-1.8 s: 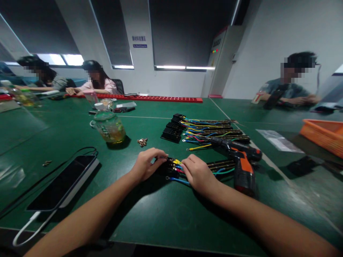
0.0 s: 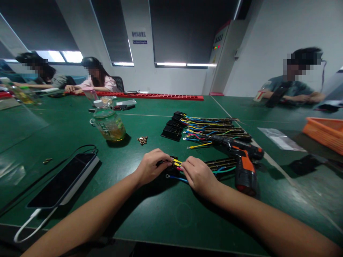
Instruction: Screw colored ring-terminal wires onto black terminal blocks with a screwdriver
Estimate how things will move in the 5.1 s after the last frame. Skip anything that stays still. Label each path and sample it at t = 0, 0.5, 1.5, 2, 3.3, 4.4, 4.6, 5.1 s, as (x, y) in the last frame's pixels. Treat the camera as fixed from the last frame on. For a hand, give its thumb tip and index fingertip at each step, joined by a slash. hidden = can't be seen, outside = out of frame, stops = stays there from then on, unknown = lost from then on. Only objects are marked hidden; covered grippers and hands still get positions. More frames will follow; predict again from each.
left hand: (171, 162)/(172, 162) (172, 162)/(173, 163) (171, 165)/(173, 166) (172, 167)/(174, 167) (172, 167)/(173, 167) (163, 166)/(169, 160) stops

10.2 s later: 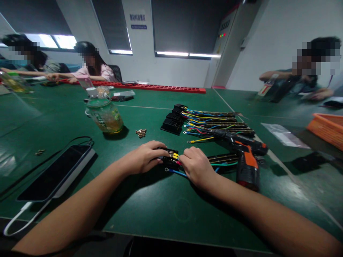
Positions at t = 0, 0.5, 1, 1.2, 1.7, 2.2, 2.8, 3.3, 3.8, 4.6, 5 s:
right hand: (180, 159)/(182, 165) (180, 159)/(182, 164) (178, 162)/(175, 158) (178, 162)/(173, 158) (178, 162)/(172, 157) (178, 163)/(173, 160) (184, 166)/(181, 161) (235, 151)/(233, 147) (244, 157)/(251, 144) (241, 156)/(255, 154) (248, 154)/(257, 153)

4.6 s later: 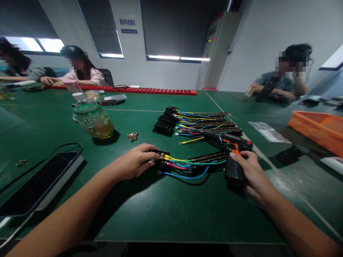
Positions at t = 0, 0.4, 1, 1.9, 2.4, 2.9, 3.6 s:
black and orange cordless screwdriver: (234, 151) (236, 151) (256, 140) (290, 132) (275, 128) (247, 133) (221, 140)
right hand: (228, 153)/(241, 151) (234, 152)/(243, 150) (262, 146)/(250, 147) (305, 130)/(287, 112) (286, 103)/(244, 111) (244, 112)/(221, 120) (212, 122)/(193, 133)

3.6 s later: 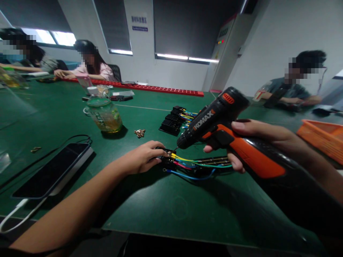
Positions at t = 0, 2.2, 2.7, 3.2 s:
black and orange cordless screwdriver: (238, 143) (214, 127) (213, 129) (212, 131)
right hand: (230, 124)/(207, 134) (186, 100)/(166, 111) unknown

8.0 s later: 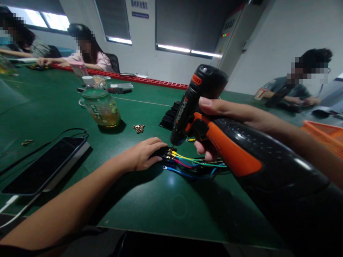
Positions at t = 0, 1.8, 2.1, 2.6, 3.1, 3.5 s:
black and orange cordless screwdriver: (225, 137) (229, 137) (233, 142) (249, 138) (275, 143) (284, 143)
left hand: (161, 157)/(169, 148) (160, 156)/(168, 155) stops
right hand: (194, 100)/(185, 123) (197, 103)/(188, 108) (196, 109)/(188, 118) (222, 109)/(205, 108) (267, 135)/(245, 124) (271, 132)/(257, 125)

